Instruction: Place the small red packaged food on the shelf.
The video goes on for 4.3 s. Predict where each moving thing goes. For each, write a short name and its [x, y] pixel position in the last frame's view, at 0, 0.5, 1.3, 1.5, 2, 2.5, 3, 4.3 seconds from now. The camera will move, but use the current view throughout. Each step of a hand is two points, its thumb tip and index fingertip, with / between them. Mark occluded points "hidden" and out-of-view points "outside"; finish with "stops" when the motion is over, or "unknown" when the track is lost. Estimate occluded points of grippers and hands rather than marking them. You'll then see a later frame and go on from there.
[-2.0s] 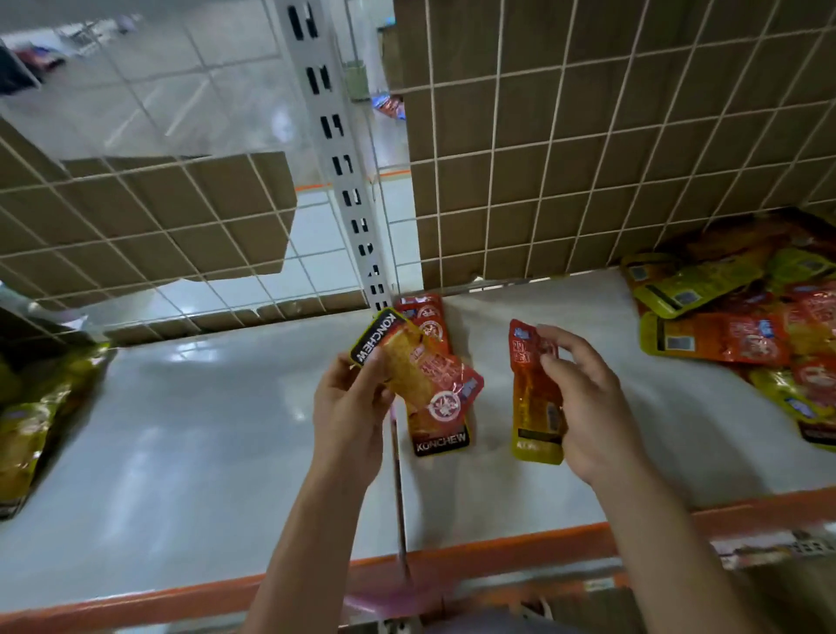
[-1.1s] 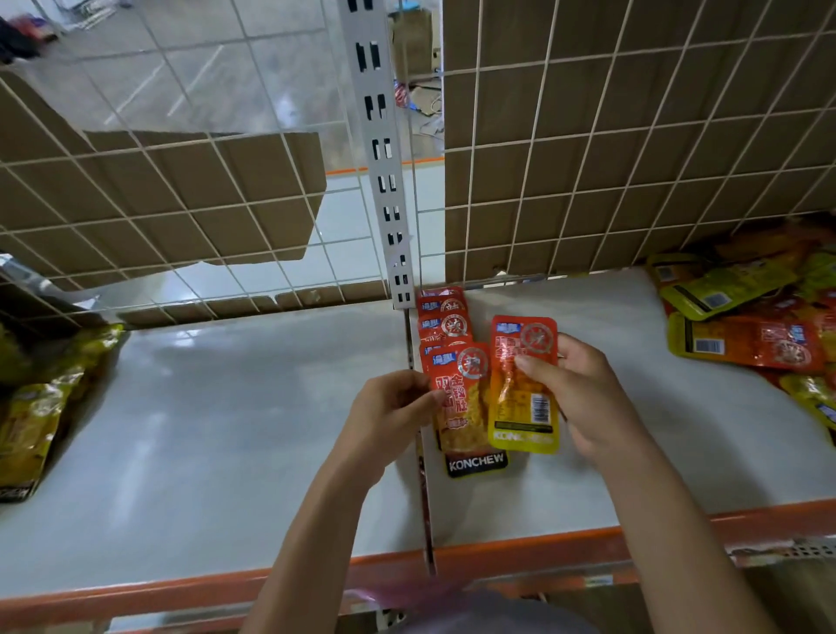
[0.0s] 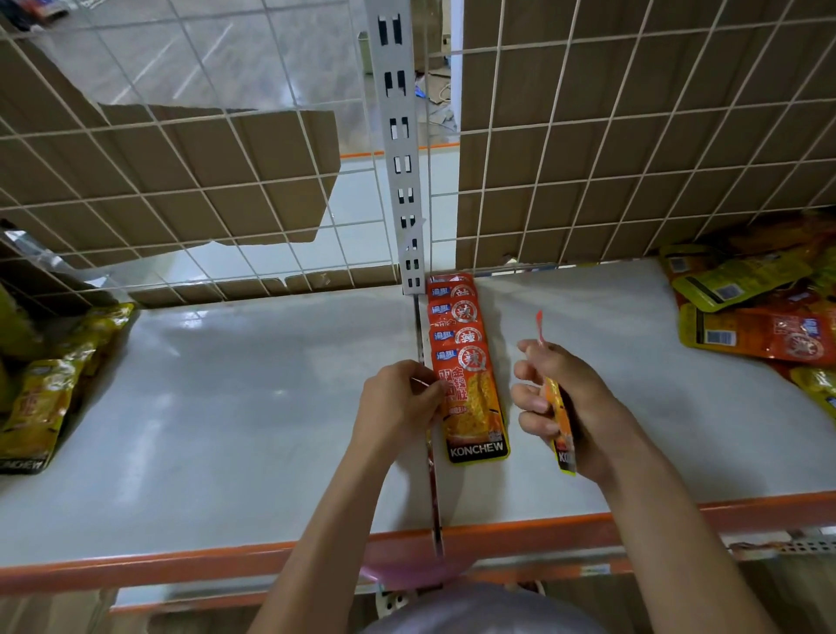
red Konchew snack packet: [470, 400] [462, 360] [462, 360] [462, 360] hidden hidden hidden hidden
red Konchew snack packet: [558, 405] [493, 403] [471, 436] [472, 436] [480, 431] stops
red Konchew snack packet: [755, 332] [755, 332] [755, 332] [755, 332] [755, 332] [755, 332] [776, 333] [462, 302]
red Konchew snack packet: hidden hidden hidden hidden outside outside outside [521, 298]
left hand: [445, 372]/[438, 376] [439, 375]/[435, 377] [443, 381]/[432, 380] [444, 382]/[431, 384] [489, 357]/[481, 354] [650, 347]/[659, 328] [755, 356]/[758, 312] [476, 277]/[455, 271]
right hand: [523, 350]/[525, 352] [501, 358]/[489, 361] [471, 397]/[491, 389] [473, 397]/[497, 386] [566, 372]/[568, 363] [803, 386]/[816, 371] outside [538, 293]/[532, 271]

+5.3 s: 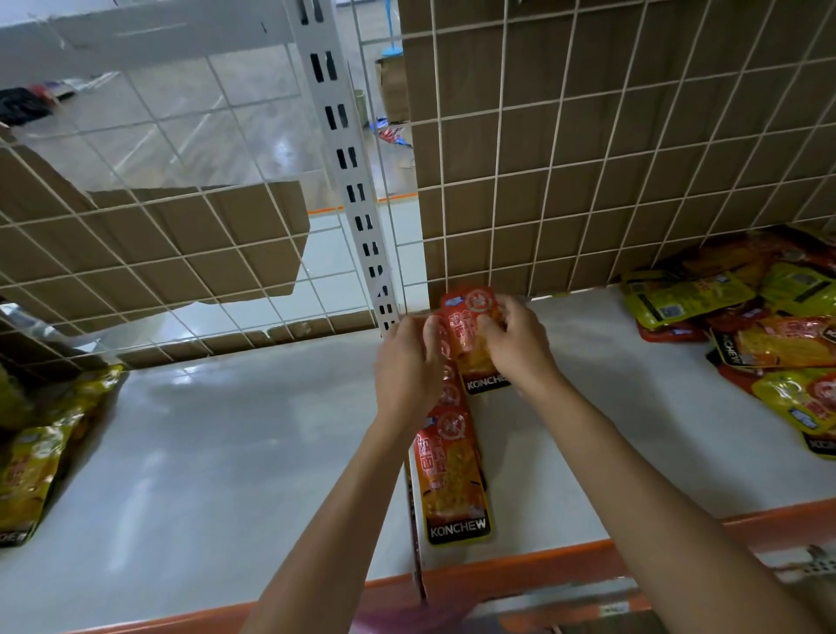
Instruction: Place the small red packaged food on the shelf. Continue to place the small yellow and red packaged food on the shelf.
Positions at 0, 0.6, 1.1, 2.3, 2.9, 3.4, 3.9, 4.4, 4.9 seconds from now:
yellow Konchew snack packet: [688, 299] [688, 299] [688, 299] [710, 295] [722, 287] [614, 293] [351, 365] [117, 466] outside
yellow Konchew snack packet: [799, 289] [799, 289] [799, 289] [798, 280] [824, 251] [666, 297] [385, 385] [133, 467] outside
left hand: [431, 317]/[433, 326] [434, 371]/[435, 332] [435, 371]/[435, 329] [705, 320]/[685, 275] [687, 304]/[683, 298] [651, 303]/[647, 297] [367, 348]/[369, 350] [117, 458]/[114, 427] outside
right hand: [478, 308]/[482, 295] [476, 331]/[491, 311] [474, 331]/[496, 315] [773, 302]/[814, 267] outside [668, 352]/[656, 346] [389, 369]/[401, 344] [161, 447]/[152, 431] [16, 503]/[13, 490]

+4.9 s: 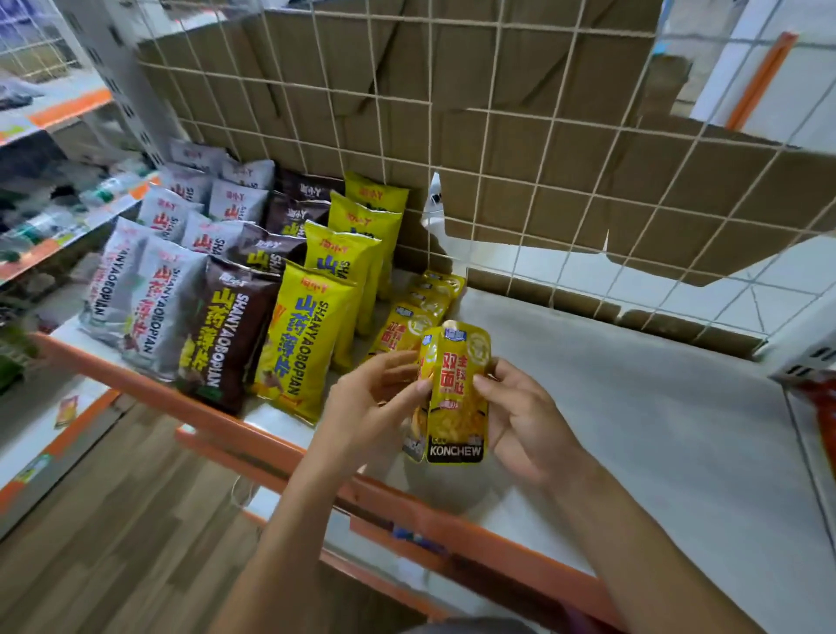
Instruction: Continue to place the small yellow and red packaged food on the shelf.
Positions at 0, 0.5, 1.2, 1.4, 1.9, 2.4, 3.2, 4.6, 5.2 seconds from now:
yellow Konchew snack packet: [423, 392] [402, 388] [392, 364] [392, 363] hidden hidden [382, 357] hidden hidden
yellow Konchew snack packet: [458, 392] [436, 399] [478, 418] [471, 417] [400, 374] [376, 386] [353, 413] hidden hidden
left hand: [431, 381]/[422, 356] [414, 387]/[399, 360] [402, 381]/[379, 366] [406, 376]/[381, 369] [415, 413]/[379, 357] [394, 423]/[354, 378] [449, 381]/[434, 361] outside outside
right hand: [467, 380]/[450, 363] [448, 385]/[433, 369] [485, 402]/[486, 392] [479, 401]/[481, 392] [399, 371]/[398, 371] [418, 393]/[412, 366] [548, 406]/[546, 377] outside outside

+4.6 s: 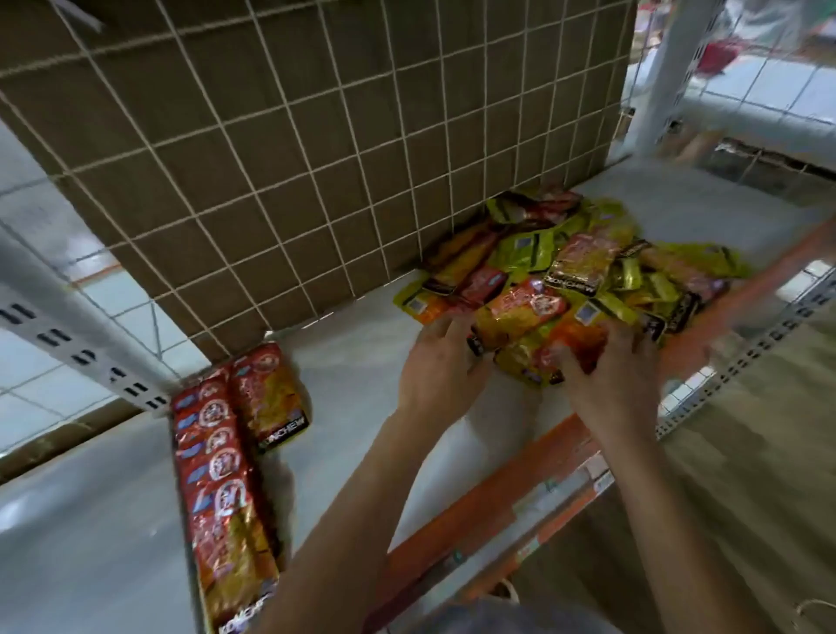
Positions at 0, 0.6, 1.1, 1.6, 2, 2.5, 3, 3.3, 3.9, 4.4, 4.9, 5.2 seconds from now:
red Konchew snack packet: [519, 311] [508, 310] [379, 349] [171, 457] [128, 491] [152, 482] [206, 453] [264, 425] [279, 444] stops
red Konchew snack packet: [579, 335] [588, 335] [464, 356] [318, 394] [274, 416] [276, 412] [253, 379] [253, 379] [253, 379] [253, 379] [253, 379] hidden
yellow Konchew snack packet: hidden [547, 344] [547, 344] [547, 344] [547, 344] [547, 344] [547, 344] [547, 344] [547, 344] [547, 344] [532, 349] [528, 349]
left hand: [485, 351]/[472, 312] [512, 342]/[479, 302] [396, 352]/[381, 331] [198, 440]/[186, 432] [150, 467]/[138, 459] [155, 455]/[152, 446] [187, 437]/[194, 434] [220, 432]/[207, 422] [242, 450]/[230, 432] [263, 418]/[247, 395] [427, 351]/[423, 324] [509, 293]/[500, 253]
right hand: [552, 345]/[604, 320] [578, 357]/[590, 307] [464, 386]/[473, 328] [325, 359]/[322, 351] [255, 383]/[261, 365] [251, 383]/[264, 357] [235, 384]/[240, 376] [259, 394]/[267, 373] [263, 418]/[291, 395] [365, 381]/[376, 356] [536, 374]/[536, 314] [543, 367]/[537, 307]

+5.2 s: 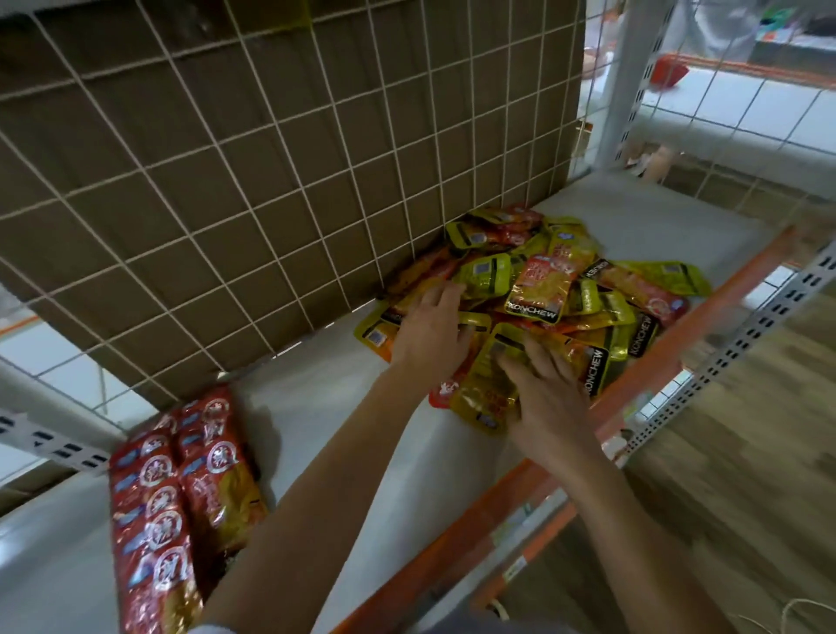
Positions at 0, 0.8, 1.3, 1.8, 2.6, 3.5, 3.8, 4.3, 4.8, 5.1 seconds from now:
yellow Konchew snack packet: [483, 276] [491, 276] [334, 335] [136, 485] outside outside outside outside outside outside
yellow Konchew snack packet: [494, 376] [481, 340] [439, 357] [210, 506] outside outside outside outside outside outside
yellow Konchew snack packet: hidden hidden [398, 338] [418, 408] stops
left hand: [468, 323]/[458, 281] [465, 284]/[469, 268] [311, 331]/[310, 355] [64, 494]/[51, 508] outside outside outside outside outside outside
right hand: [505, 401]/[497, 338] [515, 342]/[495, 328] [449, 359]/[446, 377] [188, 534]/[184, 509] outside outside outside outside outside outside

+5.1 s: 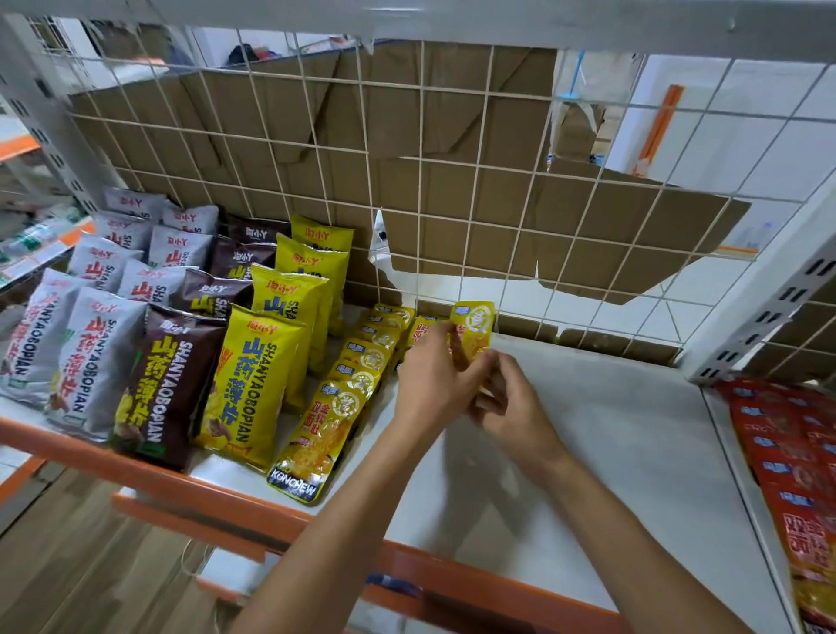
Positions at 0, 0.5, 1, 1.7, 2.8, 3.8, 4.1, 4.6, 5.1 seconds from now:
yellow Konchew snack packet: [470, 335] [429, 342] [427, 339] [443, 359] hidden hidden hidden hidden hidden
left hand: [490, 345]/[455, 322] [437, 399]/[431, 382] [434, 394]/[426, 381] [578, 376]/[573, 353] outside outside outside outside outside
right hand: [459, 409]/[463, 360] [482, 356]/[457, 311] [472, 363]/[450, 318] [683, 437]/[688, 402] outside outside outside outside outside

